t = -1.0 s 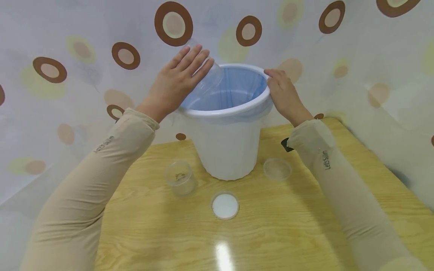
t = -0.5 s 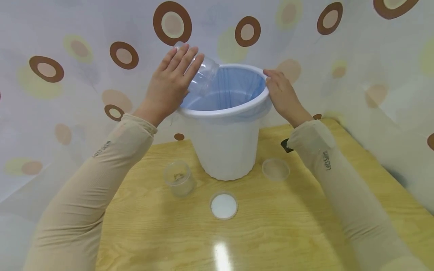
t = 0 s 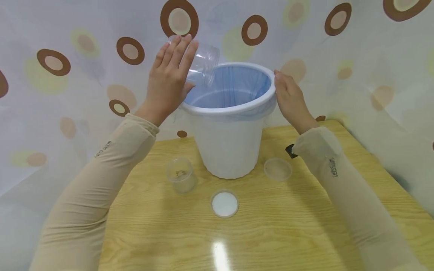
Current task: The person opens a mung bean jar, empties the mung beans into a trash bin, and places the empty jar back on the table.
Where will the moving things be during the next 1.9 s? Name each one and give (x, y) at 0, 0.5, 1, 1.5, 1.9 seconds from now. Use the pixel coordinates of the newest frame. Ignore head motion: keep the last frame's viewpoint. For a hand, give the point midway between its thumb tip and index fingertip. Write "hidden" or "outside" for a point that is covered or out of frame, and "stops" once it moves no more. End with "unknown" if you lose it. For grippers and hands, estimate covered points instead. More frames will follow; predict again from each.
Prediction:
large clear plastic jar: (197, 63) (193, 62) (188, 66) (181, 72) hidden
left hand: (202, 69) (197, 67) (191, 70) (185, 78) unknown
right hand: (279, 76) (283, 87) (282, 101) (283, 109) unknown

